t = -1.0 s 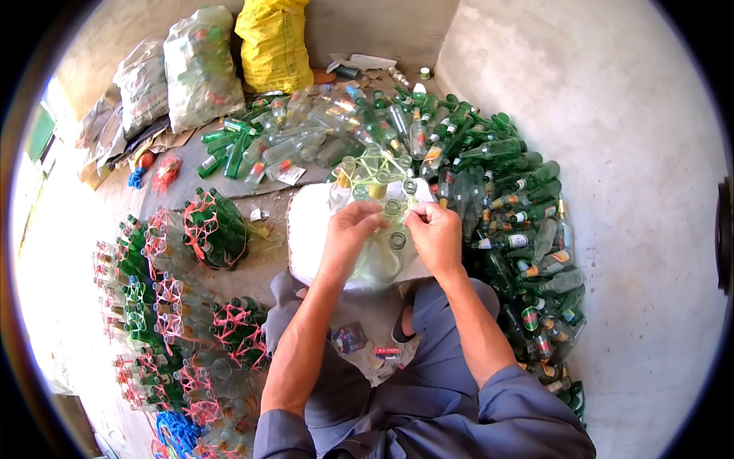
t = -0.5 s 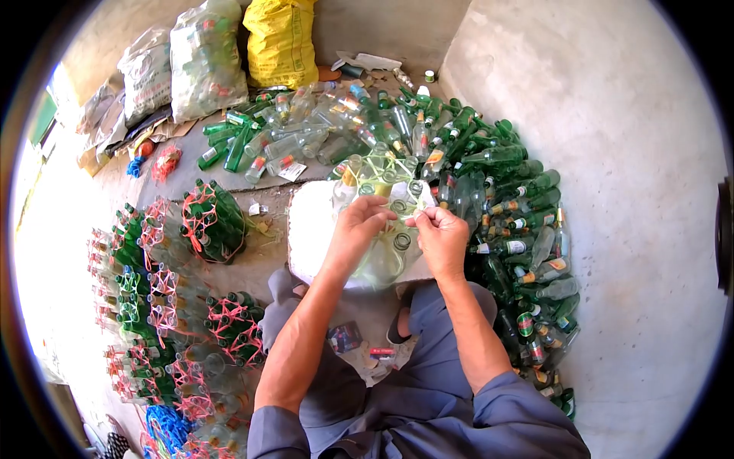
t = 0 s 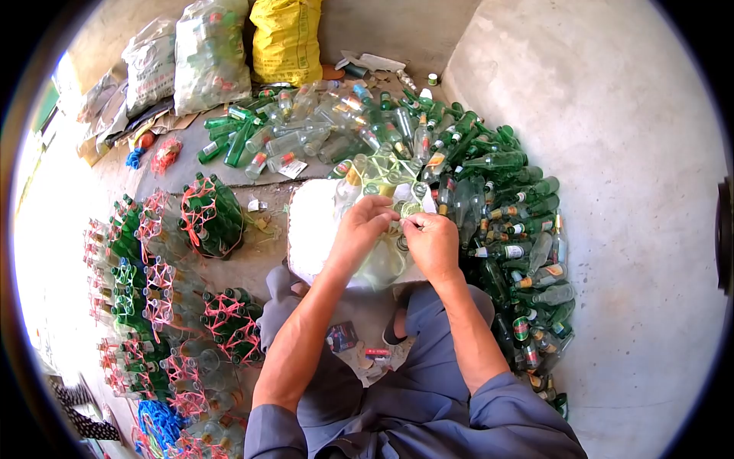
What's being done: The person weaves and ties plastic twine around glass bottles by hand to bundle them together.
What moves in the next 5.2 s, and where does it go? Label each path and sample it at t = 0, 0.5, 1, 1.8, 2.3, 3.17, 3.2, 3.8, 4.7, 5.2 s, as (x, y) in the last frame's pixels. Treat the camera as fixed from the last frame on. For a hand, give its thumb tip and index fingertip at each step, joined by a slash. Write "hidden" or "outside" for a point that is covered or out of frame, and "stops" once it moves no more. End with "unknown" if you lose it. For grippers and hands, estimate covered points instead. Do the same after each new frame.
light green plastic twine: (400, 218) (399, 216) (398, 216) (391, 218) (388, 220) (389, 224) (390, 224) (379, 224) (371, 226) (378, 228)
left hand: (387, 217)/(390, 204) (384, 217)/(386, 201) (383, 218)/(385, 202) (384, 221)/(383, 198) (383, 229)/(393, 210) (385, 225)/(390, 221) (387, 225)/(392, 221) (327, 202)/(329, 201) (267, 237)/(264, 233) (273, 175)/(275, 170)
right hand: (406, 220)/(407, 222) (402, 220)/(404, 220) (401, 224)/(405, 222) (402, 226)/(403, 221) (404, 227)/(404, 223) (409, 230)/(413, 221) (410, 230)/(415, 221) (425, 221)/(421, 218) (426, 225)/(419, 224) (423, 229)/(417, 228)

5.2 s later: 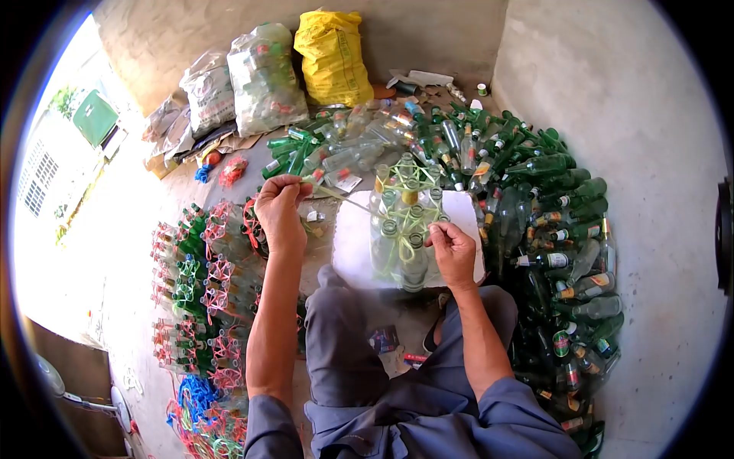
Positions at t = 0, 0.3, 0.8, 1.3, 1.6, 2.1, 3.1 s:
left hand: (295, 183)/(296, 180) (309, 198)/(310, 192) (463, 289)/(467, 277) (430, 280)/(426, 267) (428, 287)/(426, 272) (425, 286)/(421, 272) (432, 294)/(434, 282)
right hand: (433, 229)/(429, 228) (437, 228)/(434, 230) (433, 222)/(432, 191) (426, 219)/(403, 187) (430, 228)/(408, 194) (425, 230)/(412, 196) (415, 220)/(410, 205)

